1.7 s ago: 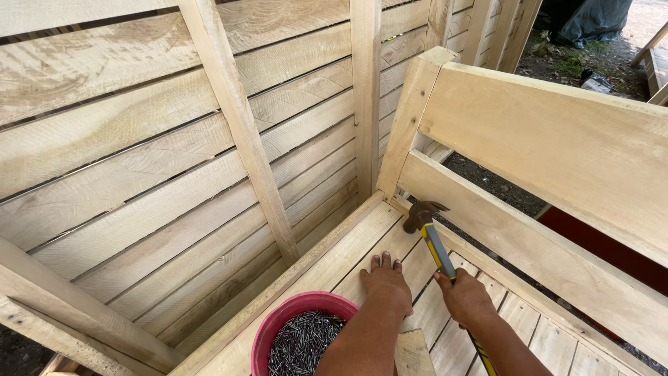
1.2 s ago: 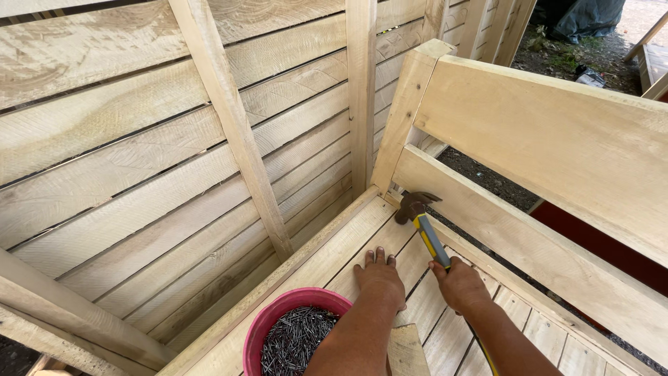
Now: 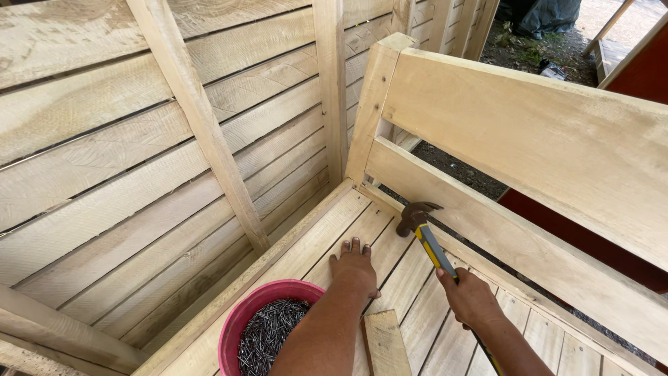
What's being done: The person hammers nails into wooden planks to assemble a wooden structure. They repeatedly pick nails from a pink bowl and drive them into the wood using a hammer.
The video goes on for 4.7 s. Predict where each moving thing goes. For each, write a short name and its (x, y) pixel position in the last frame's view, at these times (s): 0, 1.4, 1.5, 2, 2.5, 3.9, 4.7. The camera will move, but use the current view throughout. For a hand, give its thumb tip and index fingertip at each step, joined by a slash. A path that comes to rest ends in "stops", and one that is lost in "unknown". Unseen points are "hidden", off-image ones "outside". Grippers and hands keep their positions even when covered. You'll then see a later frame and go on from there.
claw hammer with yellow, grey and black handle: (444, 267) (470, 350) (471, 350) (450, 333) (459, 329) outside outside
pink bowl of nails: (273, 330) (273, 330) (273, 330) (286, 332) outside outside outside
left hand: (378, 299)/(368, 244) (389, 332)/(373, 280) (383, 322)/(374, 270) (342, 343)/(321, 286) outside/(306, 336) outside outside
right hand: (438, 270)/(451, 293) (454, 371)/outside (457, 375)/outside (474, 364)/(472, 359) (486, 342)/(483, 346) outside outside

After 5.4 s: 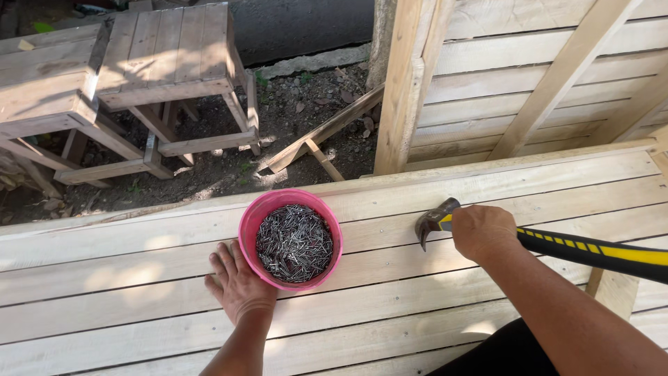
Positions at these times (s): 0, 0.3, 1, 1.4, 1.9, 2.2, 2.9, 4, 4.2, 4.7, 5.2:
claw hammer with yellow, grey and black handle: (511, 236) (506, 228) (440, 269) (432, 255) (420, 248) (417, 249) (431, 279) (430, 287) (408, 292) (320, 314) (206, 320)
left hand: (269, 264)/(231, 240) (265, 260)/(228, 238) (270, 256)/(230, 237) (265, 253)/(229, 234) (258, 250)/(229, 231) (259, 251)/(229, 232) (260, 247)/(231, 232) (187, 340)/(150, 323) (190, 344)/(152, 329) (196, 341)/(159, 328) (200, 342)/(153, 339)
right hand: (467, 230)/(467, 231) (470, 226)/(469, 225) (424, 239)/(415, 244) (418, 244)/(425, 245) (409, 238)/(422, 246) (406, 241)/(421, 246) (419, 270)/(434, 278) (402, 273)/(406, 260) (386, 273)/(382, 265) (299, 308)/(289, 298) (211, 301)/(188, 277)

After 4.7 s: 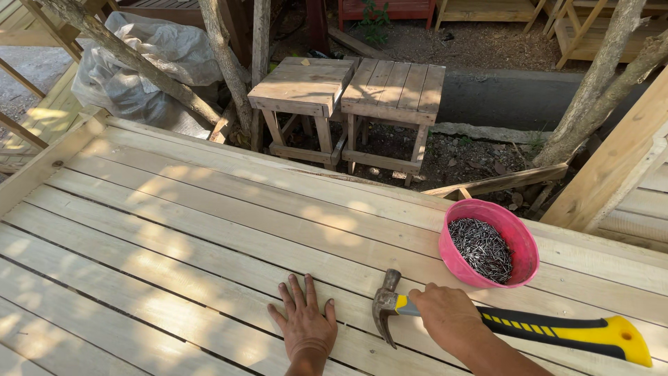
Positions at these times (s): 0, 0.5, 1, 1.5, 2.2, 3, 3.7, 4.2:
claw hammer with yellow, grey and black handle: (485, 319) (371, 278) (364, 272) (364, 272) (364, 272) (336, 269) (273, 320) (279, 321)
left hand: (329, 301)/(305, 275) (329, 304)/(296, 283) (331, 299)/(298, 276) (330, 306)/(305, 281) outside outside outside outside
right hand: (429, 319)/(421, 306) (350, 276)/(339, 248) (352, 330)/(344, 249) (361, 323)/(348, 244) (365, 299)/(357, 235) (338, 253)/(337, 232) (280, 346)/(268, 293) (305, 331)/(282, 281)

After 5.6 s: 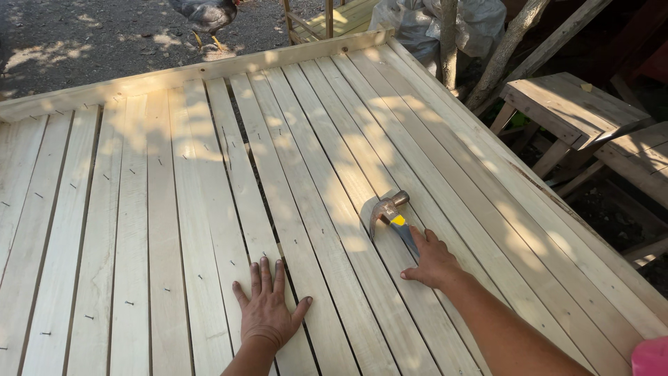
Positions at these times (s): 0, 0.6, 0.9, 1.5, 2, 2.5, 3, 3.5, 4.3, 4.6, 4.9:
pink bowl of nails: (652, 359) (652, 359) (652, 359) (647, 352) (493, 220) (310, 176) (299, 177) stops
left hand: (310, 297)/(278, 262) (394, 245)/(365, 214) (507, 270)/(481, 221) (495, 274)/(470, 225) (376, 256)/(351, 218) (289, 256)/(266, 222) (307, 264)/(289, 231) (303, 290)/(301, 232) (304, 298)/(307, 242) (305, 300)/(307, 244) (306, 305)/(306, 249)
right hand: (402, 277)/(414, 224) (508, 281)/(533, 249) (577, 316)/(609, 291) (584, 309)/(592, 305) (463, 222)/(466, 215) (307, 197)/(303, 197) (355, 233)/(358, 195) (364, 288)/(356, 240) (359, 288)/(351, 242) (359, 303)/(345, 248) (358, 310)/(340, 261)

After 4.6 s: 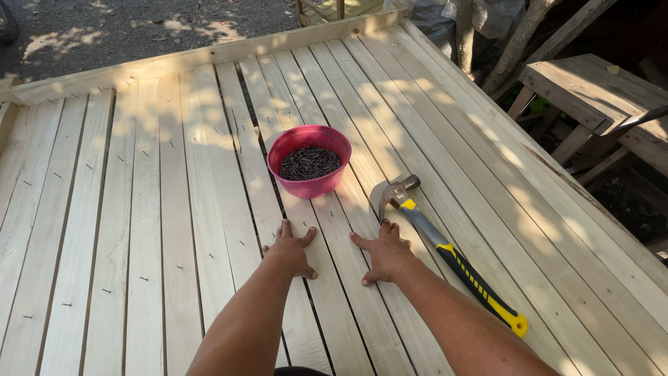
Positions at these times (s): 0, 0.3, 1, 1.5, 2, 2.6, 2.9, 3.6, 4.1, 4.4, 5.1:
claw hammer with yellow, grey and black handle: (441, 244) (441, 244) (441, 244) (441, 244) (441, 244) (441, 244) (441, 244) (441, 244) (435, 227) (437, 234) (394, 217)
small steel nails: hidden hidden hidden hidden hidden hidden hidden (315, 173) (314, 169) (320, 162) (319, 205)
left hand: (313, 284)/(316, 229) (315, 288)/(315, 234) (320, 277)/(309, 227) (306, 287)/(302, 224) (298, 285)/(293, 229) (326, 185)/(306, 162) (309, 179)/(314, 177) (319, 173)/(318, 173) (315, 171)/(316, 165) (322, 158)/(322, 154) (321, 203)/(321, 201)
right hand: (367, 288)/(354, 233) (366, 294)/(349, 246) (361, 281)/(359, 225) (374, 248)/(389, 188) (376, 262)/(384, 193) (387, 268)/(392, 196) (385, 261)/(385, 193) (380, 242)/(390, 198) (402, 227)/(390, 195) (409, 234)/(417, 214) (375, 211)/(382, 220)

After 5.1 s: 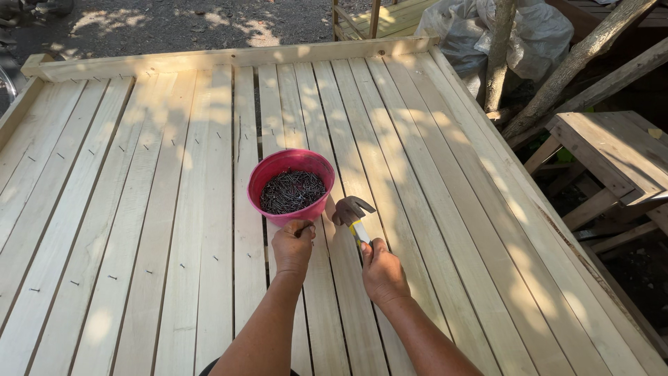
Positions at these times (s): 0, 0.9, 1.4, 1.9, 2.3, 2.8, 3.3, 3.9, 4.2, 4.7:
claw hammer with yellow, grey and black handle: (376, 259) (374, 262) (370, 261) (374, 271) (397, 280) (394, 280) (388, 278) (378, 273) (383, 268) (382, 268)
small steel nails: (309, 226) (318, 223) (322, 230) (337, 234) (341, 237) (343, 239) (343, 237) (342, 236) (344, 235) (334, 232)
left hand: (312, 224)/(313, 222) (322, 222)/(321, 221) (322, 227)/(322, 224) (341, 234)/(340, 234) (341, 234)/(343, 236) (346, 239)/(345, 239) (347, 237)/(343, 236) (346, 236)/(342, 237) (346, 237)/(345, 235) (332, 232)/(337, 232)
right hand: (365, 242)/(372, 251) (360, 258)/(374, 259) (358, 266)/(368, 260) (366, 276)/(380, 277) (386, 286)/(401, 285) (381, 283)/(397, 288) (376, 279)/(390, 286) (368, 276)/(384, 281) (371, 275)/(386, 279) (367, 270)/(382, 273)

